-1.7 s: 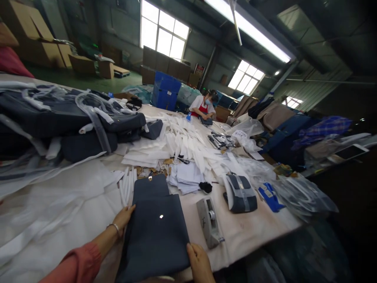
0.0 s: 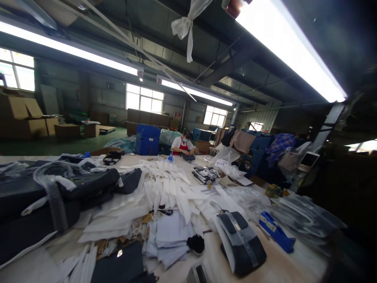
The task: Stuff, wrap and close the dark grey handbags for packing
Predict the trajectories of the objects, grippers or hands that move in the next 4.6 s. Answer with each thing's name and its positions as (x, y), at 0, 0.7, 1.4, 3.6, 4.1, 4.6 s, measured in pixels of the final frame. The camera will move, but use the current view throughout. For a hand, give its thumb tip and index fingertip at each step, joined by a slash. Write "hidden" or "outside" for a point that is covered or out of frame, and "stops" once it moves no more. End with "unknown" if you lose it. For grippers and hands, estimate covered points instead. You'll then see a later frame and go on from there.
translucent white tissue sheet: hidden hidden hidden (171, 231) (172, 229) (173, 217)

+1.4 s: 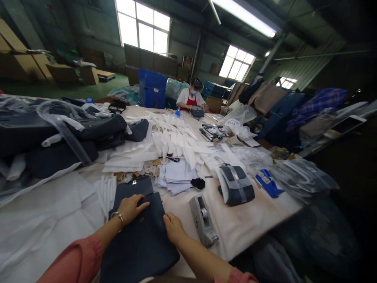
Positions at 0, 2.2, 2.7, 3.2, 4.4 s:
dark grey handbag with gold clasp: (139, 234) hidden hidden (137, 222) (123, 245)
translucent white tissue sheet: hidden (176, 173) (177, 172) (179, 163) (130, 224)
right hand: (164, 216)/(160, 222) (179, 177)/(179, 176) (182, 175)/(181, 177) (186, 167)/(179, 168) (149, 212)/(153, 213)

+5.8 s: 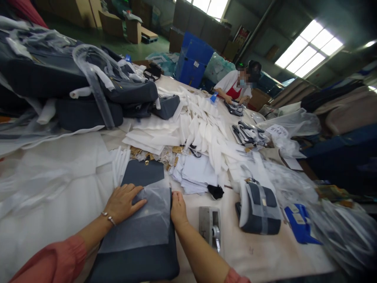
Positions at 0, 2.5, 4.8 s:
dark grey handbag with gold clasp: (139, 228) (148, 212) (156, 223)
right hand: (176, 194)/(170, 196) (172, 198)/(168, 199) (173, 198)/(171, 183)

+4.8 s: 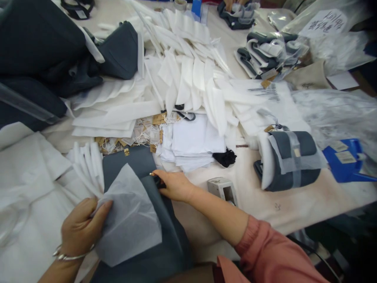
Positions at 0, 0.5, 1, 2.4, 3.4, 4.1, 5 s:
dark grey handbag with gold clasp: (144, 228) (137, 232) (137, 233) (140, 238) (109, 276) (106, 277) (123, 255)
translucent white tissue sheet: hidden (125, 214) hidden (122, 225) (110, 246) (109, 249) (122, 239)
right hand: (159, 191)/(151, 173) (171, 225)/(171, 216) outside/(182, 252) (176, 228)/(174, 232) (137, 206)/(141, 198) (118, 229)/(125, 205) (130, 207)/(146, 200)

